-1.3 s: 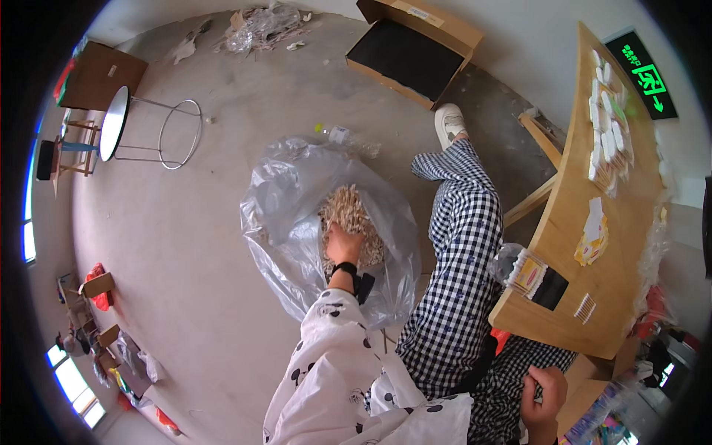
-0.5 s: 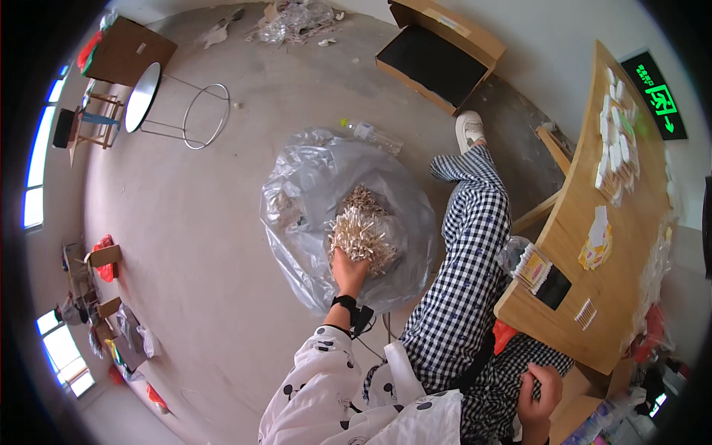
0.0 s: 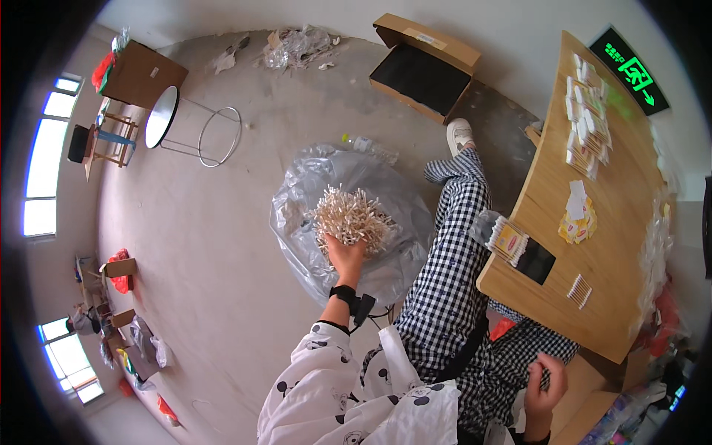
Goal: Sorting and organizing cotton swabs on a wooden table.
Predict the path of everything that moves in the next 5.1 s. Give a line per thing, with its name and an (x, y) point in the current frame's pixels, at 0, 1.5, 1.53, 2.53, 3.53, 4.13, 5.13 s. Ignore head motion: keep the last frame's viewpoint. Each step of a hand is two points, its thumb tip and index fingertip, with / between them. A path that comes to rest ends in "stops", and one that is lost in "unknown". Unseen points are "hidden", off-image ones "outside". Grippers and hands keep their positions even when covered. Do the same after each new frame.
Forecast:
large bunch of cotton swabs: (349, 217) (333, 216) (332, 217) (369, 170) (621, 190) (639, 215) (639, 215)
left hand: (364, 235)/(336, 227) (349, 237)/(328, 222) (346, 237)/(325, 222) (420, 243)/(366, 186) (639, 195)/(615, 161) (570, 288)/(586, 257) (393, 178)/(394, 177)
right hand: (532, 364)/(536, 357) (362, 350)/(365, 344) (361, 349)/(364, 342) (527, 324)/(522, 324) (629, 259)/(643, 246) (611, 282)/(621, 271) (603, 314)/(607, 310)

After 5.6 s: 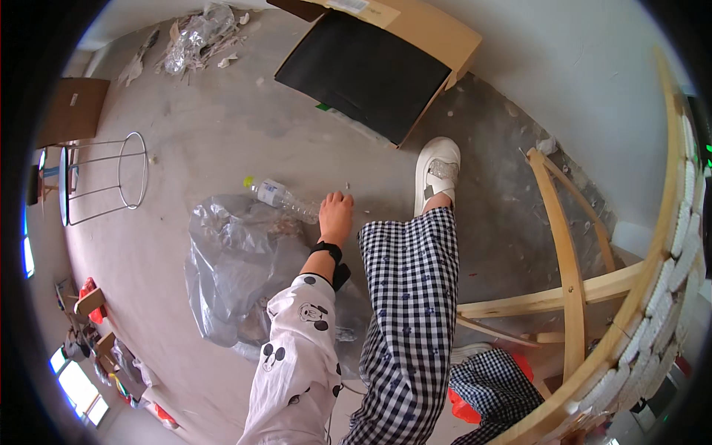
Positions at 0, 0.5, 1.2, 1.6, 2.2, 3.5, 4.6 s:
single cotton swab: hidden (349, 203) outside outside hidden hidden hidden
left hand: (350, 208)/(349, 207) (347, 218)/(346, 213) outside outside outside outside/(523, 431) outside/(525, 431)
right hand: (564, 440)/(568, 437) (561, 434)/(567, 428) outside outside (545, 443)/(549, 443) outside outside

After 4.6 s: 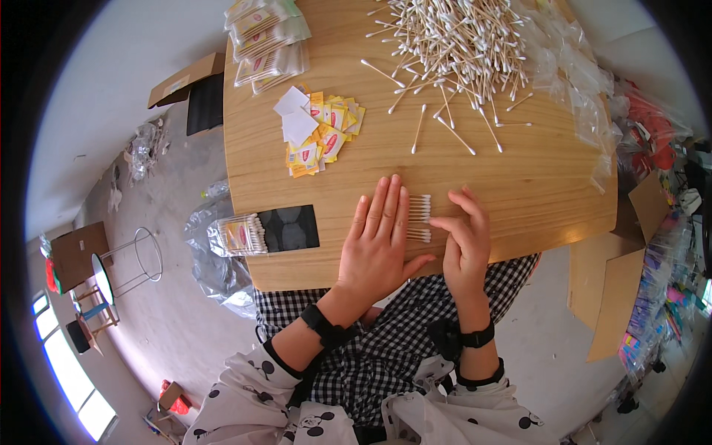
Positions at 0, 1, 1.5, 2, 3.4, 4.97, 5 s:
small row of cotton swabs: (412, 218) (412, 220) (412, 221) (400, 222) (381, 219) (273, 232) (273, 232)
clear packet of cotton swabs: (238, 235) (238, 235) (238, 235) (238, 235) (238, 235) (272, 232) (271, 232)
right hand: (453, 230)/(436, 223) (448, 218)/(435, 206) (449, 208)/(445, 188) (463, 177)/(464, 171) (394, 195)/(399, 152) (294, 196)/(274, 157) (294, 196)/(274, 157)

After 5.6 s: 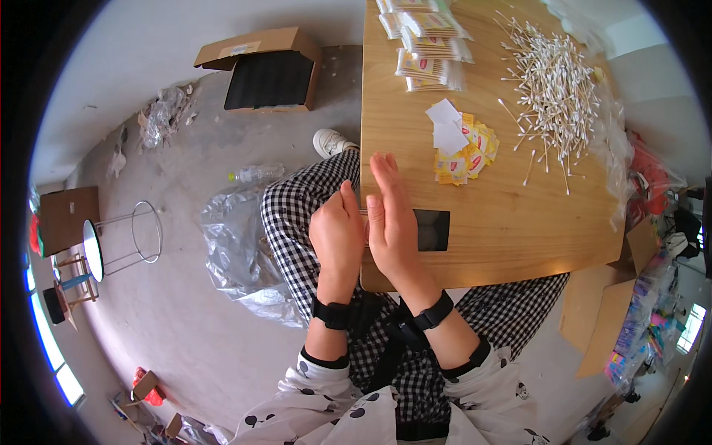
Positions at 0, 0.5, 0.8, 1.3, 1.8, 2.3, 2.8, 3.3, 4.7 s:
small row of cotton swabs: hidden hidden hidden hidden (502, 214) (505, 226) (506, 230) (509, 230) (508, 225)
left hand: (348, 184)/(348, 213) (336, 187)/(337, 209) (284, 198)/(275, 194) (473, 248)/(477, 220) (491, 245)/(501, 200) (492, 234)/(502, 222) (492, 236)/(501, 218) (494, 234)/(505, 213) (487, 229)/(506, 197)
right hand: (369, 197)/(374, 158) (409, 206)/(399, 168) (504, 188)/(522, 164) (514, 142)/(507, 126) (519, 227)/(519, 215) (538, 179)/(562, 171) (522, 205)/(525, 199) (526, 161)/(522, 145) (544, 209)/(544, 193)

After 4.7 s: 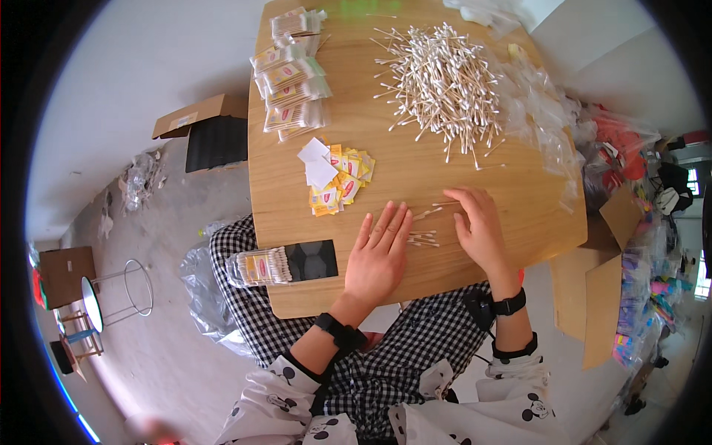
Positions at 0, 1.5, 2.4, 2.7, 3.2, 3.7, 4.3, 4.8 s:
small row of cotton swabs: (417, 238) hidden (420, 230) (415, 232) (422, 218) (416, 247) (416, 258) (419, 235)
right hand: (459, 213)/(451, 196) (465, 224)/(475, 202) (439, 188)/(434, 183) (428, 225)/(421, 215) (463, 245)/(463, 232) (455, 250)/(454, 236) (452, 265)/(452, 251) (446, 263)/(448, 246)

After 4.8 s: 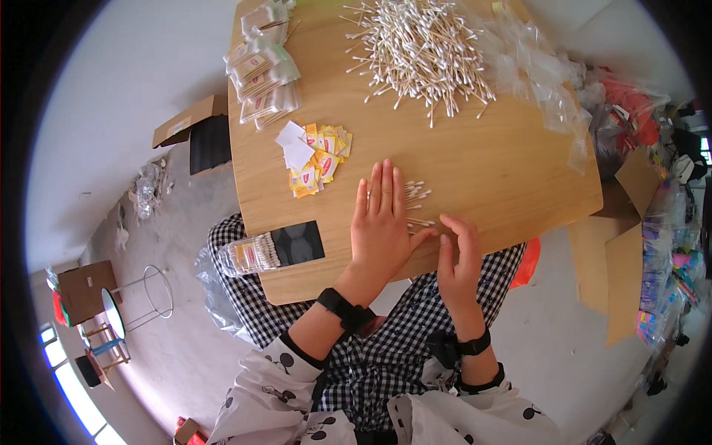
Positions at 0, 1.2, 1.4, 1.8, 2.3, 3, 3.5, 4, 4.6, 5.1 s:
small row of cotton swabs: (409, 207) (392, 202) (393, 204) (393, 204) (390, 208) (399, 213) hidden hidden hidden hidden
left hand: (433, 230)/(392, 170) (365, 214)/(344, 178) (355, 190)/(341, 158) (338, 203)/(345, 165) (365, 208)/(351, 168) (422, 249)/(387, 188) unknown
right hand: (444, 237)/(444, 217) (484, 206)/(456, 167) (457, 184)/(442, 151) (485, 212)/(447, 168) (457, 210)/(431, 169) (434, 225)/(426, 235) (437, 222)/(424, 231) (439, 219)/(423, 223) (439, 216)/(422, 217) (437, 213)/(422, 211)

